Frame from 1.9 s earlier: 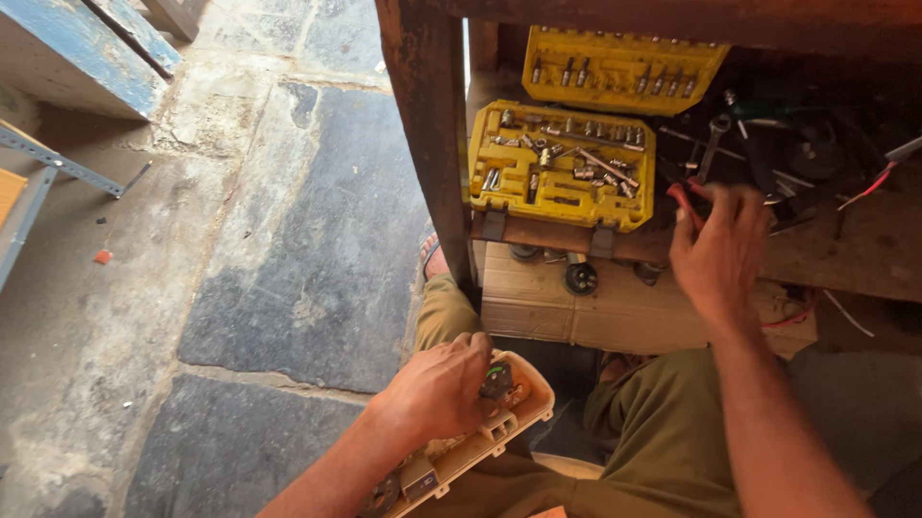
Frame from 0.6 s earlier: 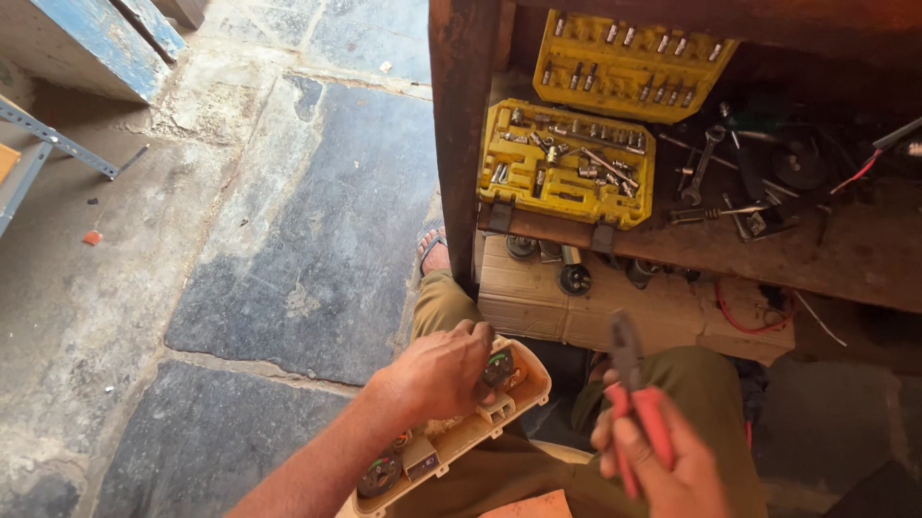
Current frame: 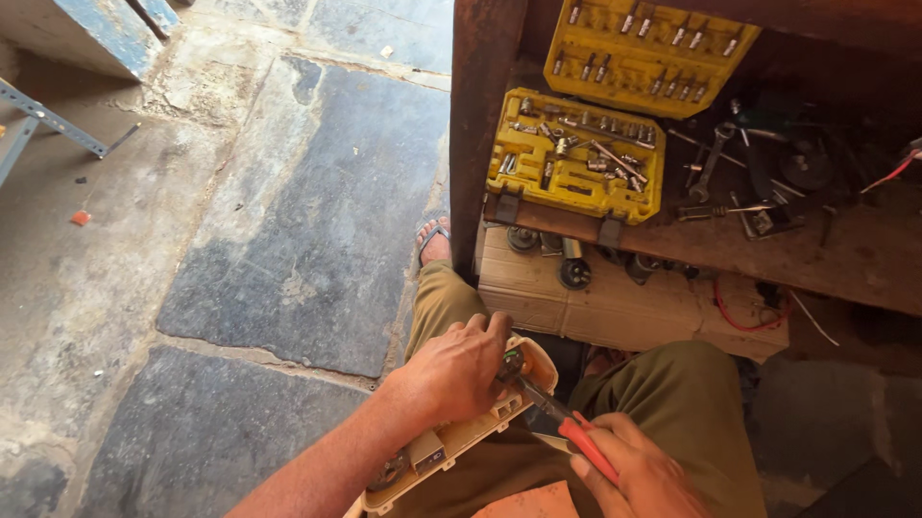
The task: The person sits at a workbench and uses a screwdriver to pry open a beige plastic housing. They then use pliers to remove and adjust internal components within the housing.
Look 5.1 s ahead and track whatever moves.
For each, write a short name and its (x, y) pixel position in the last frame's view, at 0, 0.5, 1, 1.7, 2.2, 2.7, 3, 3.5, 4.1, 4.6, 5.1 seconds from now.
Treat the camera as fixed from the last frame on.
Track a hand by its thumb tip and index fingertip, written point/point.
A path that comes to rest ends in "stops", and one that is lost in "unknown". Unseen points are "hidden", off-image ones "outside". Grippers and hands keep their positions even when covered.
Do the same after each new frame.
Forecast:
red-handled pliers: (569, 426) (550, 419) (547, 421) (545, 421) (547, 419) (543, 421) (541, 417) (541, 411) (539, 420) (550, 426) (543, 420)
beige plastic housing: (458, 429) (453, 432) (452, 434) (448, 437) stops
left hand: (505, 396)/(497, 330) (496, 394)/(495, 327) (488, 395)/(487, 333) (490, 398)/(479, 346) (492, 401)/(476, 349) (477, 400)/(476, 352) (475, 398)/(476, 350) (476, 392)/(472, 345) (482, 389)/(476, 343) (483, 387)/(482, 343) (474, 387)/(477, 343)
right hand: (580, 461)/(572, 427) (561, 466)/(562, 422) (553, 470)/(574, 437) (554, 455)/(570, 441) (543, 439)/(575, 444) (550, 443)/(566, 436) (545, 438)/(565, 421) (546, 417)/(597, 428) (543, 450)/(560, 422) (548, 449)/(574, 456) (552, 444)/(571, 437)

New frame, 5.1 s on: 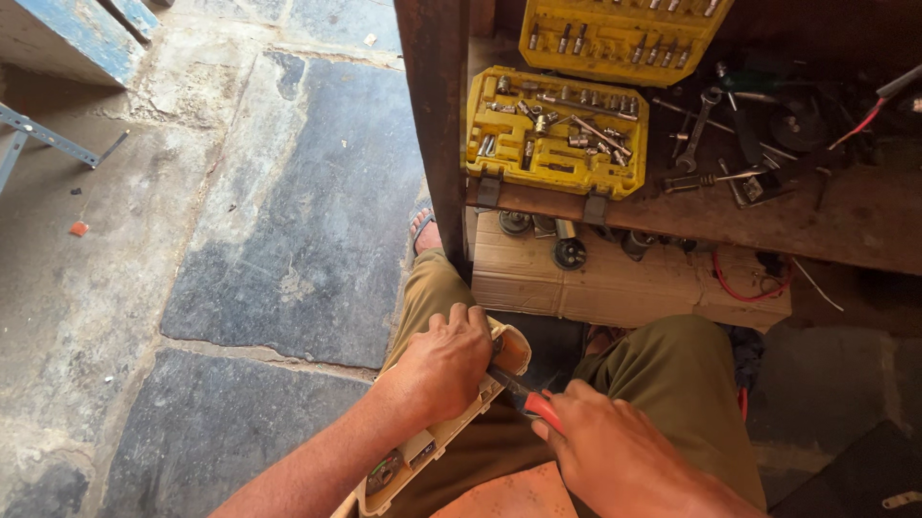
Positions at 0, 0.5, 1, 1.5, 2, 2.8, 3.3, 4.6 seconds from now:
right hand: (541, 425)/(562, 416) (540, 403)/(590, 408) (545, 435)/(558, 430) (538, 421)/(544, 451) (534, 410)/(564, 396) (546, 435)/(573, 453) (540, 415)/(537, 437) (538, 408)/(582, 403)

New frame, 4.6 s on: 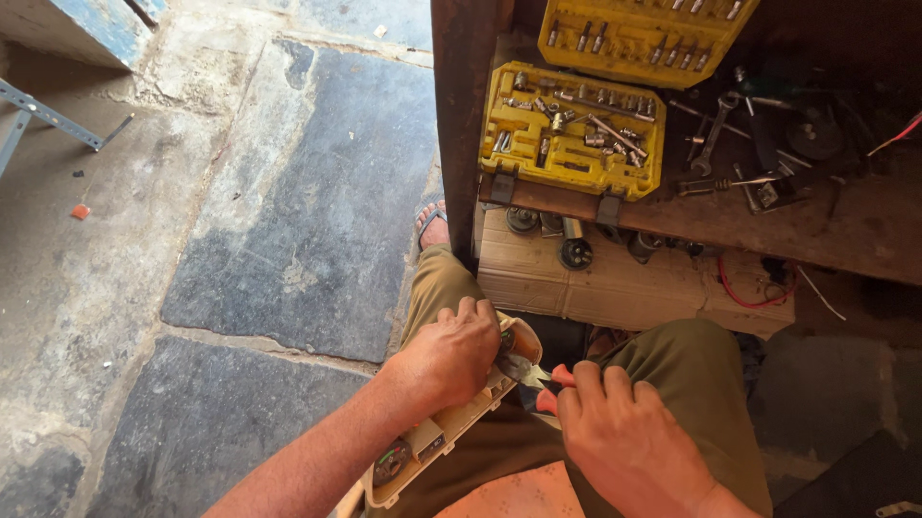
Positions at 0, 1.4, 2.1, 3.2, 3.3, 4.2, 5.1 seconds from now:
red-handled pliers: (547, 386) (708, 179) stops
beige plastic housing: (444, 414) (448, 390) (465, 370) (475, 350) (474, 350) (440, 395) (438, 395)
left hand: (474, 364)/(473, 324) (480, 361)/(463, 319) (475, 355)/(462, 315) (475, 354)/(461, 311) (477, 352)/(461, 309) (481, 354)/(462, 315) (476, 358)/(459, 319)
right hand: (548, 407)/(591, 403) (544, 322)/(549, 318) (485, 347)/(495, 335) (488, 343)/(492, 331) (487, 344)/(490, 331) (489, 348)/(496, 335) (490, 355)/(495, 337)

